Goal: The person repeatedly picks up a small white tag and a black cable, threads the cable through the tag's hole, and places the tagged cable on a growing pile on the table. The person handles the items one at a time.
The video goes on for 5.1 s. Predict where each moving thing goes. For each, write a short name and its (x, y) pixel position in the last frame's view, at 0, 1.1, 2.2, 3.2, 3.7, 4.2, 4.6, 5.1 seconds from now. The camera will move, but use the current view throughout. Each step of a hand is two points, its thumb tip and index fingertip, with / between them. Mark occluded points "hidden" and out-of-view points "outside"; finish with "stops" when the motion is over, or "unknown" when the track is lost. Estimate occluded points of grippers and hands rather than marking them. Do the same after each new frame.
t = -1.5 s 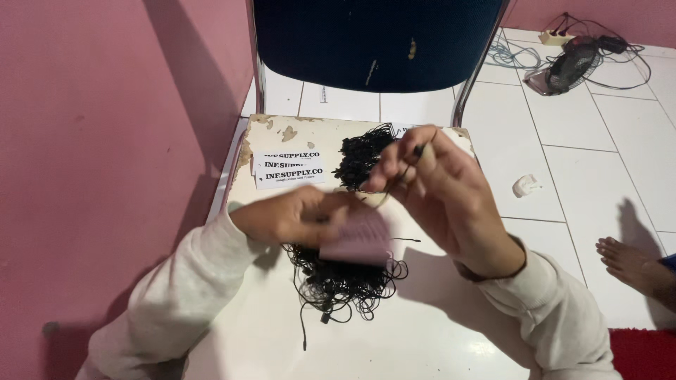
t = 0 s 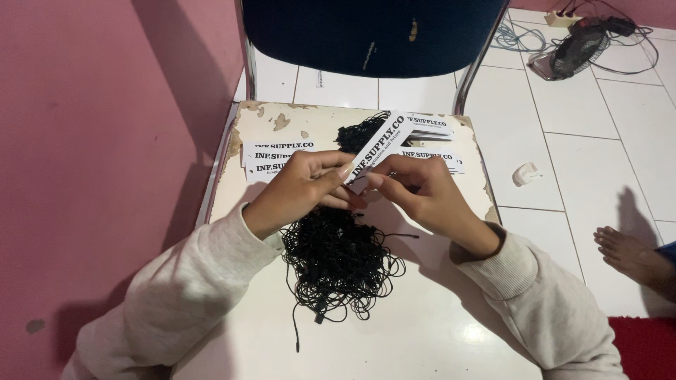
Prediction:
white printed tag: (378, 151) (375, 152) (378, 131) (418, 146) (423, 144) (413, 153) (415, 154) (421, 146)
black cord: (359, 190) (356, 189) (338, 183) (370, 168) (373, 151) (373, 158) hidden hidden
left hand: (351, 170)/(369, 163) (349, 168)/(363, 163) (349, 163)/(353, 147) (360, 202)/(365, 201) (355, 152)/(356, 154) (352, 160)/(349, 151) (340, 146)/(340, 140) (330, 140)/(328, 137)
right hand: (366, 179)/(365, 189) (371, 175)/(370, 184) (410, 193)/(385, 174) (413, 159)/(429, 121) (426, 158)/(427, 132) (424, 163)/(419, 142) (410, 179)/(416, 139) (411, 169)/(419, 127)

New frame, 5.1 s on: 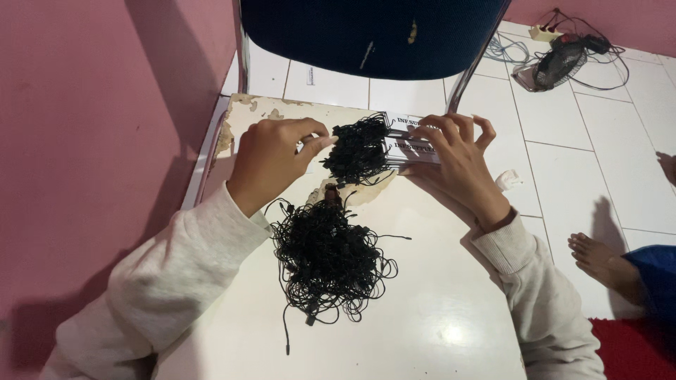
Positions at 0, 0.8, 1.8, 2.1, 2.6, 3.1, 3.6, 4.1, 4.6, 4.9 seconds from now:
white printed tag: (262, 164) (262, 164) (389, 185) (388, 189) (365, 156) (366, 293) (407, 282) (424, 266) (395, 288) (403, 289)
left hand: (326, 139)/(324, 136) (290, 177)/(283, 160) (385, 181)/(371, 176) (380, 187)/(369, 181) (339, 154)/(332, 160) (353, 266)/(341, 269) (378, 263)/(369, 260) (383, 245)/(386, 243) (374, 267)/(376, 265) (376, 268)/(374, 265)
right hand: (404, 172)/(414, 130) (402, 176)/(416, 137) (382, 205)/(387, 210) (394, 203)/(391, 206) (368, 237)/(369, 234) (408, 231)/(410, 220) (397, 221)/(401, 214) (403, 212)/(387, 182) (490, 172)/(492, 167) (428, 190)/(407, 172)

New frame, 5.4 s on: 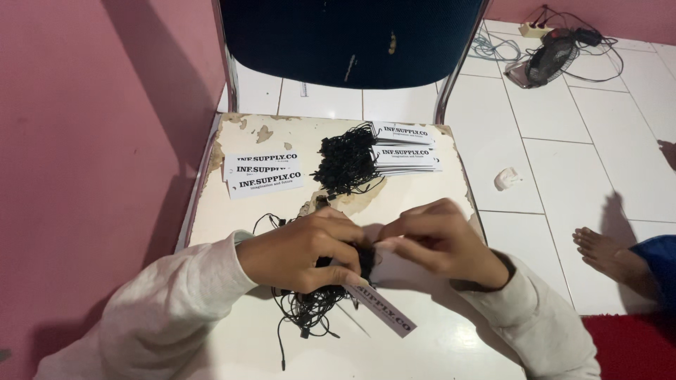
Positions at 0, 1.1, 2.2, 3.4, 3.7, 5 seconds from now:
white printed tag: (380, 307) (383, 198) (385, 197) (385, 210) (433, 271) (385, 176)
black cord: (370, 247) (384, 219) (362, 234) (423, 181) (421, 172) (406, 181)
left hand: (360, 283)/(353, 282) (354, 213)/(367, 202) (354, 214)/(374, 197) (364, 231)/(363, 233) (395, 279)/(398, 278) (355, 195)/(359, 195)
right hand: (381, 245)/(374, 244) (399, 219)/(396, 214) (378, 237)/(371, 234) (441, 205)/(434, 192) (466, 164)/(453, 154) (410, 182)/(405, 189)

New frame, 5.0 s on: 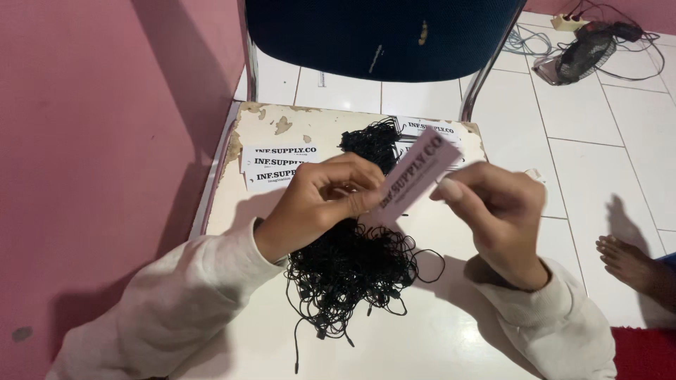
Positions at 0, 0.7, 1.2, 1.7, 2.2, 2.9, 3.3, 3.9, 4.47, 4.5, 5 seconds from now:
white printed tag: (414, 177) (391, 150) (389, 154) (387, 153) (386, 152) (384, 194) (398, 206) (374, 228) (373, 225) (373, 225) (383, 214)
black cord: (436, 184) (382, 211) (383, 208) (380, 210) (380, 207) (399, 183) (394, 218) (369, 201) stops
left hand: (380, 196)/(384, 196) (372, 183)/(369, 187) (370, 182)/(365, 188) (369, 179)/(364, 188) (371, 181)/(366, 190) (370, 187)/(379, 167) (398, 228)/(391, 222) (366, 192)/(376, 191) (367, 211)/(371, 196) (370, 213)/(372, 194) (368, 193)/(366, 191)
right hand: (441, 185)/(434, 191) (396, 219)/(393, 226) (395, 217)/(390, 222) (393, 218)/(387, 222) (393, 215)/(388, 219) (428, 191)/(415, 149) (415, 207)/(417, 143) (379, 209)/(385, 200) (386, 205)/(385, 204) (385, 204)/(382, 204) (380, 226)/(371, 202)

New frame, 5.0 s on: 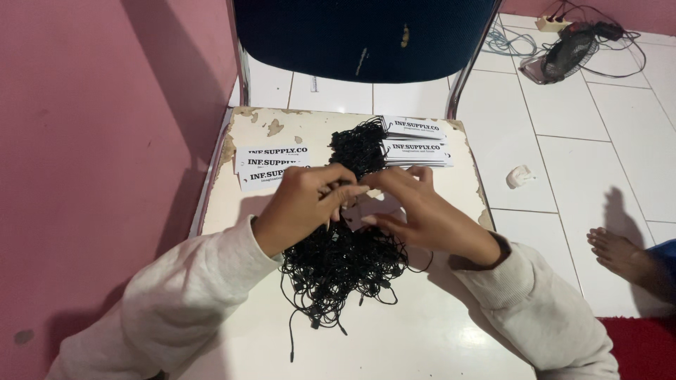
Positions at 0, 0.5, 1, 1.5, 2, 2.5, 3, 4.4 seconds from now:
white printed tag: (370, 207) (393, 169) (412, 181) (413, 181) stops
white printed tag: (264, 177) (264, 177) (264, 177) (264, 177) (264, 177) (264, 177) (271, 184) (322, 255)
black cord: (354, 198) (351, 166) (371, 182) (362, 190) stops
left hand: (356, 189)/(354, 188) (323, 143)/(325, 143) (352, 178)/(354, 174) (350, 178)/(354, 158) (294, 176)/(294, 160) (296, 188)/(282, 174) (298, 189)/(287, 179) (341, 268)/(321, 271)
right hand: (370, 220)/(360, 198) (400, 173)/(382, 155) (414, 192)/(408, 174) (415, 195)/(406, 186) (395, 254)/(394, 247) (372, 231)/(362, 228) (336, 247)/(341, 238) (374, 210)/(383, 219)

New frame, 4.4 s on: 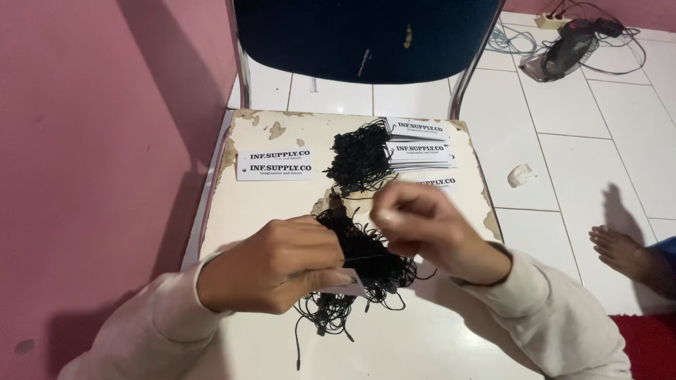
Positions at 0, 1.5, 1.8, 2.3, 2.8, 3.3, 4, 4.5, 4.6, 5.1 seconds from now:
white printed tag: (340, 282) (330, 210) (327, 211) (329, 216) (349, 220) (435, 190) (383, 221) (409, 205) (415, 193) (419, 183)
black cord: (364, 256) (360, 230) (356, 230) (347, 243) (360, 263) (379, 220) (363, 226) (376, 201) (379, 190) (379, 186)
left hand: (349, 279)/(328, 282) (329, 192)/(315, 213) (325, 189)/(315, 211) (327, 193)/(317, 213) (353, 192)/(354, 203) (378, 181)/(391, 239) (377, 196)/(382, 226) (376, 199)/(375, 237) (361, 186)/(365, 223) (354, 181)/(348, 198)
right hand: (381, 218)/(390, 226) (371, 237)/(363, 236) (371, 235)/(362, 233) (367, 237)/(359, 235) (374, 267)/(347, 241) (373, 240)/(385, 189) (390, 223)/(358, 207) (381, 207)/(363, 198) (398, 189)/(381, 188) (418, 200)/(409, 175)

